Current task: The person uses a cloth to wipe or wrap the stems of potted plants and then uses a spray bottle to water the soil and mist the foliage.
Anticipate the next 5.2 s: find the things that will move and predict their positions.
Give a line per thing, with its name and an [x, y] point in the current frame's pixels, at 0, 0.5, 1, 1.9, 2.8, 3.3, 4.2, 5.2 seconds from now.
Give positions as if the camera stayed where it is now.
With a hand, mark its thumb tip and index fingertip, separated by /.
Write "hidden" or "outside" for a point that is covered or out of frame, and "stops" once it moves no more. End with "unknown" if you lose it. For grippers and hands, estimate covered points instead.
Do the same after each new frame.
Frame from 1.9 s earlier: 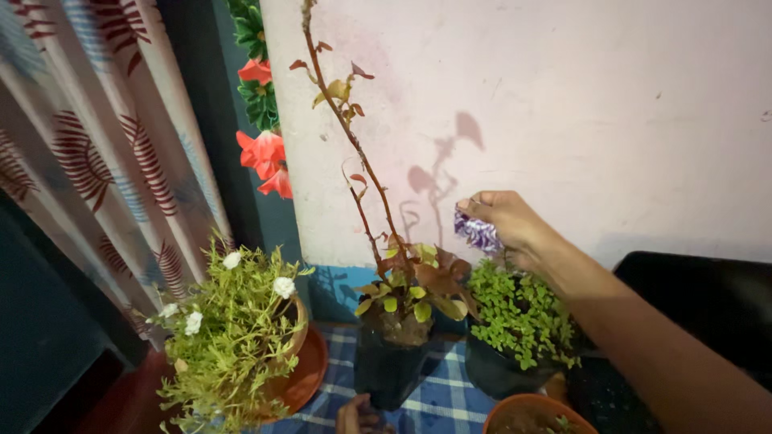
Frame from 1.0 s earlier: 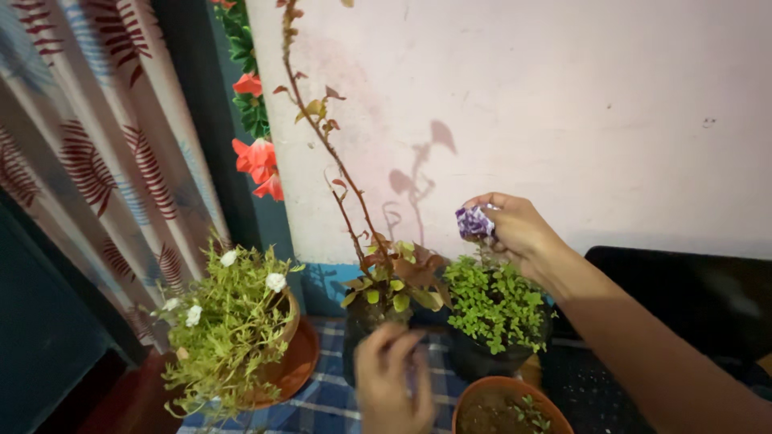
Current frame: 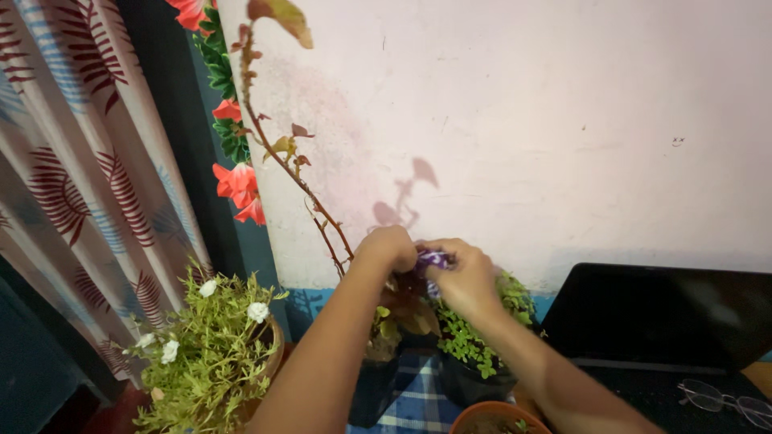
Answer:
purple and white patterned cloth: [433, 263] [423, 281] [422, 271] [430, 264] [455, 294] [458, 329] [403, 371] outside
left hand: [403, 260]/[397, 254] [404, 265]/[408, 268] [408, 269]/[408, 271] [406, 266]/[406, 270] [441, 270]/[427, 270] [433, 280]/[411, 310] [378, 338]/[355, 327] [361, 414]/[344, 393]
right hand: [425, 268]/[421, 250] [428, 286]/[419, 275] [430, 280]/[422, 269] [442, 272]/[432, 258] [456, 293]/[452, 285] [462, 311]/[455, 309] [424, 389]/[423, 378] outside/[395, 423]

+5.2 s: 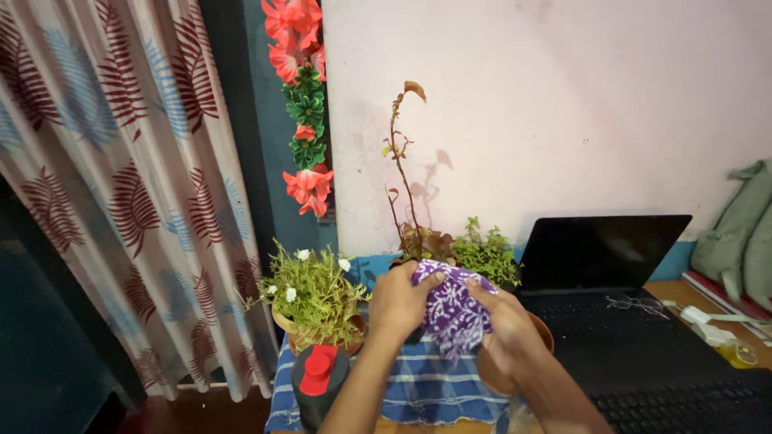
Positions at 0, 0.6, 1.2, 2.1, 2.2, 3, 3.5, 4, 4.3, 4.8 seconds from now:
purple and white patterned cloth: [454, 306] [448, 357] [392, 324] [318, 253] [326, 247] [381, 259] [391, 276] [415, 316] [398, 294] [392, 243]
left hand: [441, 275]/[424, 277] [425, 319]/[410, 315] [344, 276]/[354, 269] [333, 212]/[339, 212] [343, 215]/[351, 213] [397, 233]/[408, 215] [417, 262]/[427, 250] [414, 233]/[412, 248] [423, 249]/[426, 247] [425, 254]/[429, 260]
right hand: [472, 282]/[455, 285] [480, 331]/[458, 326] [437, 297]/[399, 283] [329, 255]/[323, 233] [337, 237]/[330, 217] [395, 262]/[397, 249] [410, 271]/[414, 261] [414, 318]/[425, 320] [406, 295]/[414, 289] [384, 243]/[384, 243]

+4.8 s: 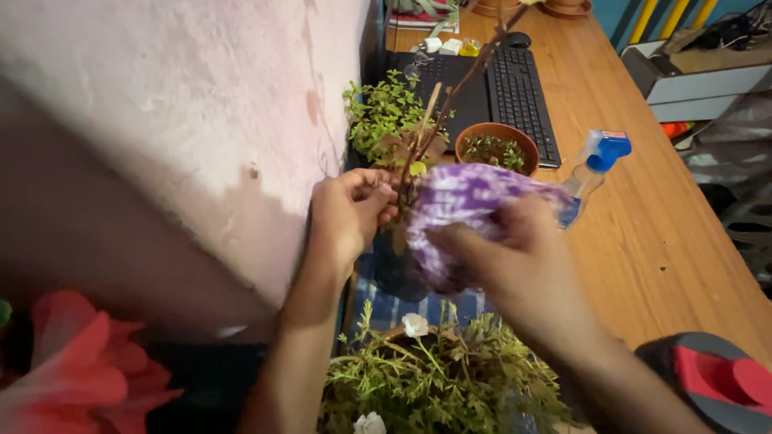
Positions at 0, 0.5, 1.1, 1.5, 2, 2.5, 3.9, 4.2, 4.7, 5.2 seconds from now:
purple and white patterned cloth: [464, 207] [394, 191] [390, 195] [396, 203] [402, 225] [528, 211] [432, 258] [468, 251] [443, 241] [420, 248]
left hand: [392, 180]/[398, 182] [374, 180]/[383, 172] [374, 180]/[385, 166] [361, 164]/[389, 175] [354, 161]/[384, 174] [395, 225]/[370, 216] [407, 232]/[412, 233] [410, 229]/[412, 234] [405, 242]/[413, 238] [396, 231]/[414, 230]
right hand: [444, 226]/[441, 227] [387, 231]/[394, 231] [403, 241]/[399, 230] [398, 254]/[397, 245] [405, 254]/[389, 257] [566, 199]/[553, 201] [428, 251]/[427, 244] [461, 231]/[460, 229] [423, 218]/[435, 213] [408, 257]/[412, 239]

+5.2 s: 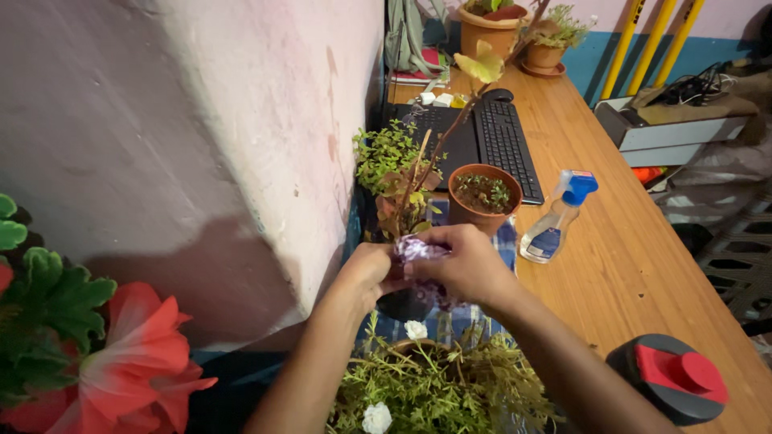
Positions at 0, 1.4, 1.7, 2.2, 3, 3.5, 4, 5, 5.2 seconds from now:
purple and white patterned cloth: [421, 259] [439, 224] [449, 202] [434, 208] [449, 178] [495, 132] [603, 34] outside outside
left hand: [399, 251]/[415, 251] [386, 232]/[416, 251] [389, 233]/[407, 251] [357, 196]/[370, 209] [429, 168]/[429, 163] [424, 172]/[428, 165] outside outside outside
right hand: [411, 266]/[414, 252] [456, 258]/[431, 246] [467, 213]/[454, 193] [446, 219]/[431, 200] [448, 168]/[441, 153] [505, 92]/[506, 62] outside outside outside

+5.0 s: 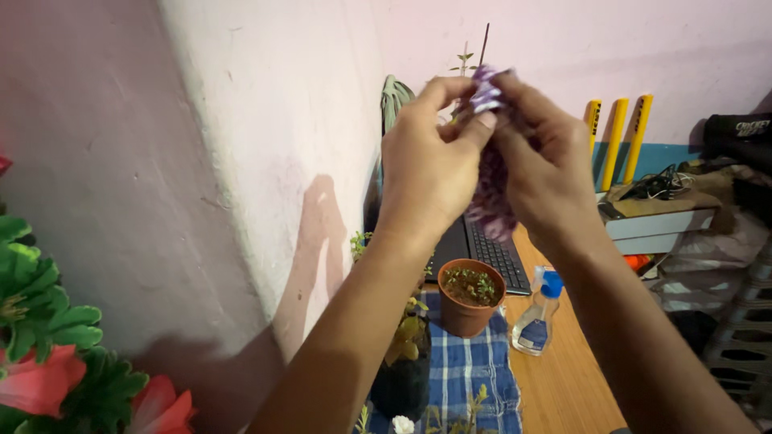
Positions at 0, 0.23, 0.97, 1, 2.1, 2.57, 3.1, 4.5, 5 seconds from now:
purple and white patterned cloth: [491, 151] [487, 152] [453, 224] [447, 229] [471, 286] [507, 353] outside [579, 282] [507, 301]
left hand: [484, 119]/[477, 95] [481, 119]/[471, 84] [425, 170]/[419, 161] [424, 180]/[422, 177] [388, 288]/[379, 259] [426, 400]/[415, 366] outside outside/[753, 341] [555, 308]/[558, 294]
right hand: [494, 114]/[487, 80] [495, 124]/[486, 87] [460, 216]/[466, 184] [455, 220]/[464, 187] [479, 270]/[470, 244] [521, 350]/[504, 325] outside/[502, 425] [623, 279]/[597, 288] [575, 337]/[542, 288]

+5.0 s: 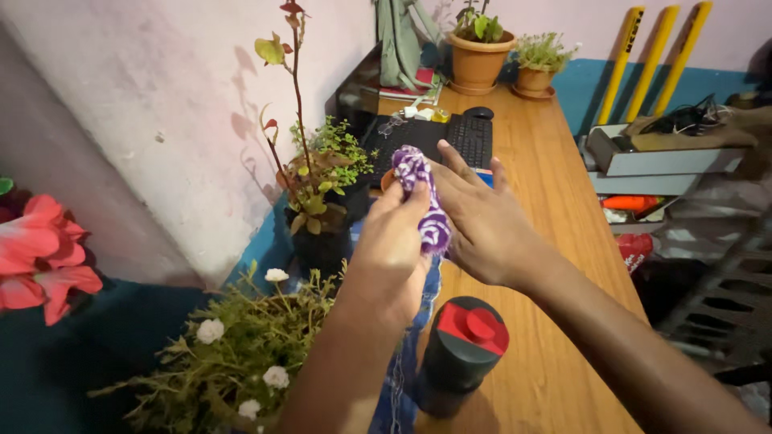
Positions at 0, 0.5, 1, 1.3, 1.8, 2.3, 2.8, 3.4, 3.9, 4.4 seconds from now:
purple and white patterned cloth: [422, 203] [427, 204] [526, 201] [527, 203] [513, 238] [465, 254] [473, 277] stops
clear spray bottle with blue trigger head: [485, 181] [485, 181] [485, 181] [485, 181] [485, 181] [485, 181] [485, 181] [454, 221] [461, 226] [459, 227]
left hand: [417, 191]/[434, 183] [426, 160]/[433, 147] [565, 114]/[597, 157] [575, 124]/[583, 176] [545, 195]/[541, 195] [503, 254]/[497, 252] [513, 245]/[460, 241] [454, 177]/[441, 178] [452, 184]/[453, 198] [448, 185]/[452, 210]
right hand: [426, 220]/[412, 171] [458, 215]/[443, 198] [592, 188]/[586, 185] [615, 241]/[610, 249] [587, 233]/[579, 218] [564, 261]/[551, 257] [537, 199]/[527, 174] [436, 235]/[424, 224] [443, 240]/[435, 232] [441, 242]/[433, 231]

